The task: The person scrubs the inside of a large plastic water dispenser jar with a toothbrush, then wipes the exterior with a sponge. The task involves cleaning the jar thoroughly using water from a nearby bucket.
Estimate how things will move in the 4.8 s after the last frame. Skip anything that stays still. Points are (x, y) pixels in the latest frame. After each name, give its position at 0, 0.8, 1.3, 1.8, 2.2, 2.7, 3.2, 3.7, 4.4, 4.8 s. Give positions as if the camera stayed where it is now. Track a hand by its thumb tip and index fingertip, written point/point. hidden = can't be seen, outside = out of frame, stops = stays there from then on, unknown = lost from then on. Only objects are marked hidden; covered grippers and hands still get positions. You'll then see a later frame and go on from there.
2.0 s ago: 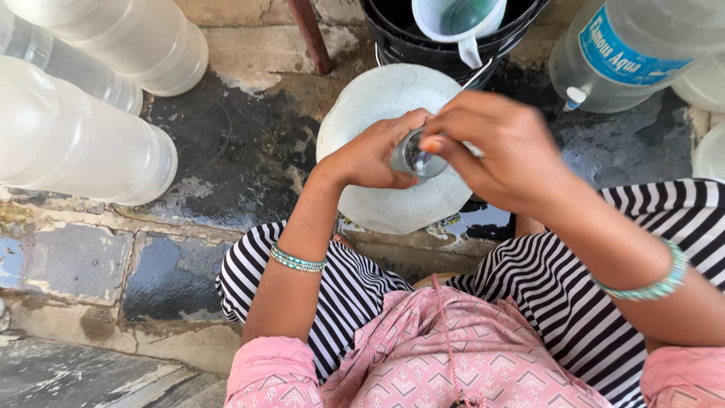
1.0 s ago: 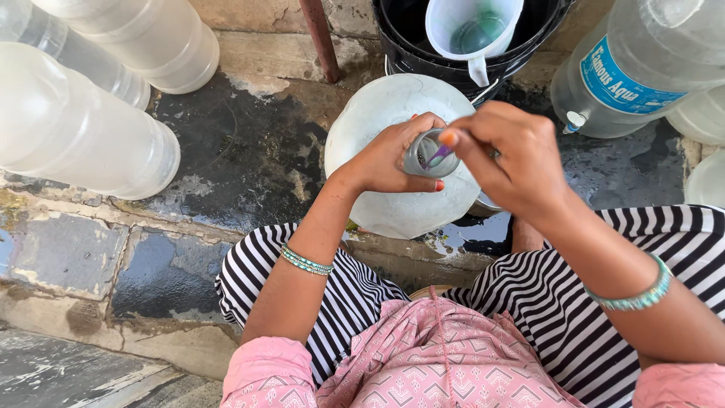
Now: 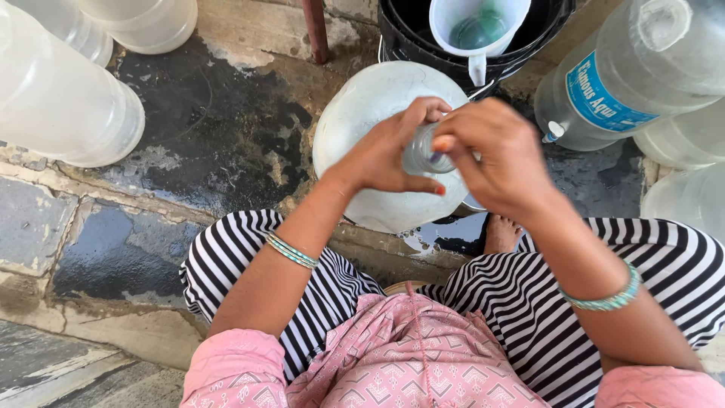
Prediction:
large translucent water jar with X mark: (394, 146) (388, 153) (392, 152) (389, 152) (390, 156) (395, 160) (385, 147) (380, 155) (384, 154) (386, 158)
purple and teal toothbrush: (437, 156) (436, 157) (443, 158) (430, 159) (437, 158) (438, 167) (456, 131) (438, 152) (497, 172) (445, 166)
left hand: (441, 191)/(442, 110) (402, 190)/(437, 143) (405, 184)/(440, 146) (411, 188)/(445, 146) (405, 194)/(447, 143) (412, 199)/(446, 166) (446, 165)/(451, 103) (423, 186)/(448, 133) (414, 188)/(443, 142) (409, 195)/(436, 154)
right hand: (448, 146)/(452, 144) (454, 131)/(453, 140) (473, 147)/(464, 147) (438, 137)/(435, 142) (443, 132)/(439, 139) (439, 138)/(440, 148) (471, 116)/(463, 117) (445, 128)/(440, 129) (531, 161)/(518, 152) (458, 145)/(453, 143)

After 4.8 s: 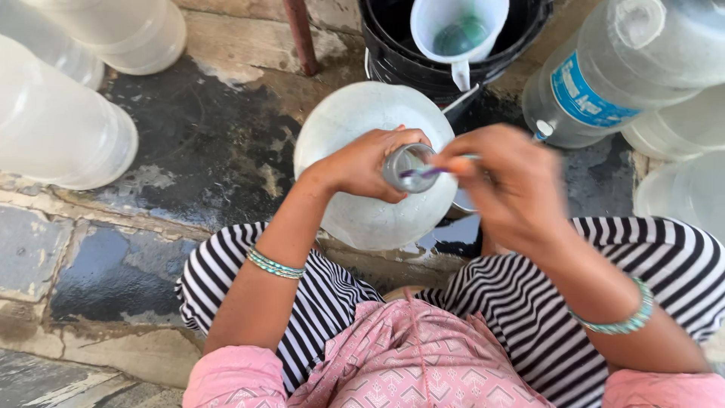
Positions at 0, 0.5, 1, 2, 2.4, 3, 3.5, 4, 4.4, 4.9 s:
large translucent water jar with X mark: (376, 165) (379, 165) (377, 164) (378, 151) (382, 158) (388, 158) (390, 161) (390, 161) (388, 160) (395, 164)
purple and teal toothbrush: (433, 171) (436, 171) (430, 173) (427, 138) (456, 142) (473, 158) (462, 163) (452, 167) (447, 166) (442, 165)
left hand: (401, 201)/(426, 160) (403, 204)/(427, 160) (401, 202)/(429, 159) (389, 190)/(405, 106) (379, 211)/(411, 125) (410, 190)/(418, 127) (418, 195)/(421, 136) (413, 193)/(423, 133) (415, 194)/(423, 136) (423, 205)/(437, 145)
right hand: (444, 151)/(439, 149) (446, 159)/(444, 158) (449, 170)/(451, 172) (438, 127)/(438, 132) (456, 120)/(458, 111) (497, 156)/(501, 148) (493, 154)/(490, 152) (469, 160)/(474, 156) (419, 161)/(424, 151) (437, 140)/(446, 143)

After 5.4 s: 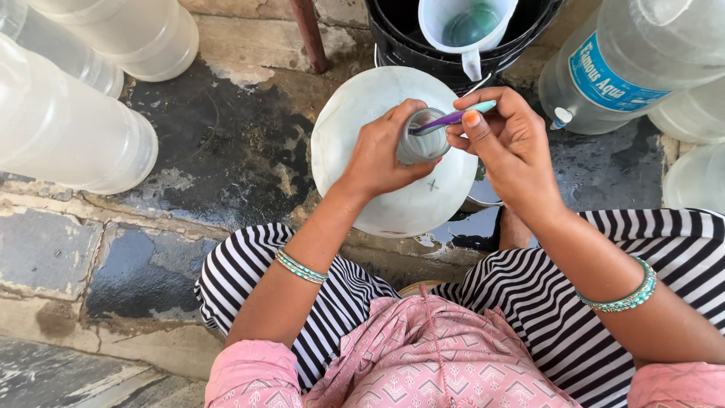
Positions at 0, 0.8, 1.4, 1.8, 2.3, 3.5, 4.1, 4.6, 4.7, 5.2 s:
large translucent water jar with X mark: (393, 151) (400, 161) (396, 176) (395, 171) (396, 169) (391, 169) stops
purple and teal toothbrush: (449, 119) (441, 147) (436, 168) (449, 166) (464, 149) (454, 148) (480, 155) (475, 147) (495, 160) (485, 153)
left hand: (437, 161)/(426, 106) (429, 205)/(453, 138) (438, 202)/(452, 133) (436, 193)/(453, 140) (464, 173)/(449, 119) (446, 182)/(453, 133) (447, 177)/(457, 125) (443, 179)/(453, 131) (446, 177)/(453, 125) (443, 169)/(438, 118)
right hand: (471, 112)/(462, 104) (441, 176)/(436, 167) (440, 151)/(442, 149) (455, 144)/(452, 146) (491, 124)/(482, 127) (458, 125)/(453, 129) (512, 132)/(498, 135) (498, 129)/(487, 128) (535, 149)/(522, 147) (538, 139)/(525, 147)

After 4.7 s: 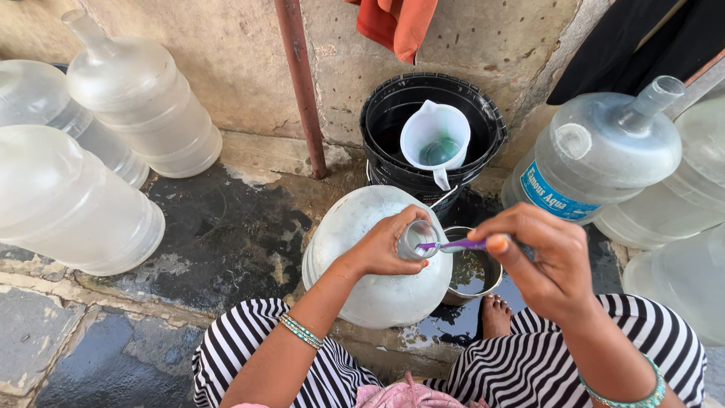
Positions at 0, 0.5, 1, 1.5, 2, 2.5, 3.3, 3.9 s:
large translucent water jar with X mark: (377, 256) (373, 256) (374, 259) (374, 251) (383, 245) (386, 246) (383, 243) (381, 248)
purple and teal toothbrush: (459, 245) (452, 241) (456, 254) (455, 245) (454, 254) (452, 251) (430, 253) (414, 258)
left hand: (425, 265)/(429, 222) (423, 259)/(417, 216) (413, 279)/(431, 235) (414, 265)/(414, 221) (408, 272)/(423, 228) (427, 272)/(434, 227) (418, 278)/(425, 219) (403, 285)/(429, 236)
right hand: (487, 237)/(479, 236) (488, 230)/(481, 236) (487, 237)/(479, 244) (492, 228)/(481, 235) (486, 231)/(477, 239) (485, 229)/(477, 237) (439, 241)/(443, 240) (418, 239)/(421, 243)

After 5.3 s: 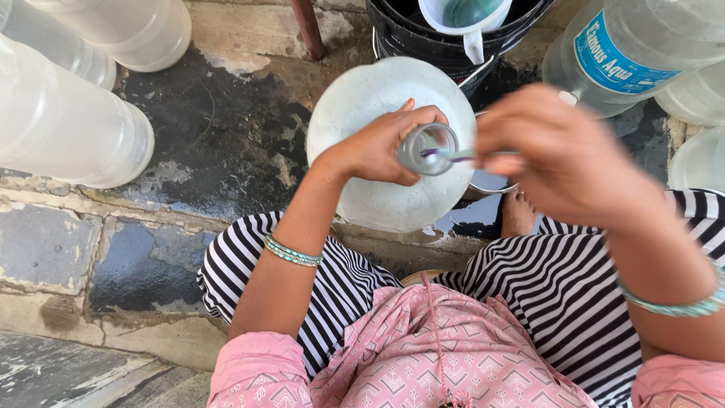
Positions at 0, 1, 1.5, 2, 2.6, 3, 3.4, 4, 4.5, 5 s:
large translucent water jar with X mark: (391, 144) hidden hidden (347, 108) (346, 103) (348, 109) (347, 112) (318, 123) (299, 123) (301, 127)
yellow sponge: hidden (426, 193) (433, 176) (440, 158) (490, 144) (487, 158) (489, 97) (360, 48) (325, 53) (333, 99)
right hand: (484, 172)/(483, 156) (475, 160)/(456, 156) (435, 210)/(431, 199) (452, 158)/(449, 149) (487, 142)/(493, 139) (480, 155)/(482, 149) (493, 87)/(498, 84) (374, 75)/(367, 50) (334, 74)/(331, 44) (319, 166)/(311, 102)

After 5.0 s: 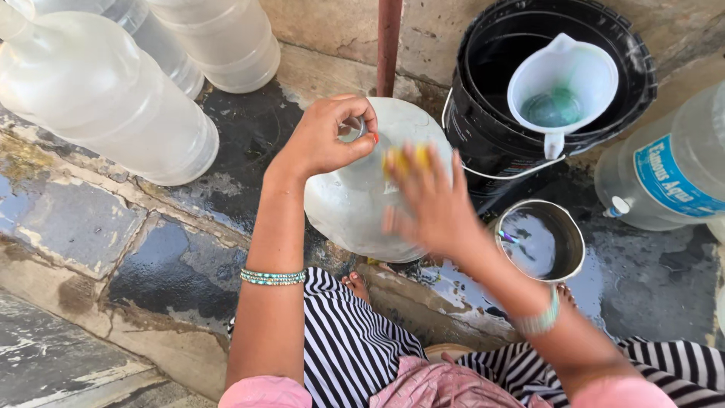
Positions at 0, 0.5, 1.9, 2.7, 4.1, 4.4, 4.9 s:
large translucent water jar with X mark: (376, 179) (368, 172) (343, 177) (361, 185) (362, 179) (364, 175) (369, 179)
yellow sponge: (408, 160) (428, 124) (399, 173) hidden (451, 203) (391, 201) hidden
left hand: (369, 142)/(365, 132) (342, 116)/(338, 113) (260, 120)/(250, 123) (266, 129)/(251, 137) (266, 105)/(257, 116) (261, 105)/(253, 117) (286, 109)/(284, 100)
right hand: (379, 217)/(386, 158) (446, 142)/(429, 121) (425, 211)/(408, 179) (496, 191)/(452, 193) (441, 220)/(457, 195) (373, 254)/(395, 204) (469, 202)/(450, 212)

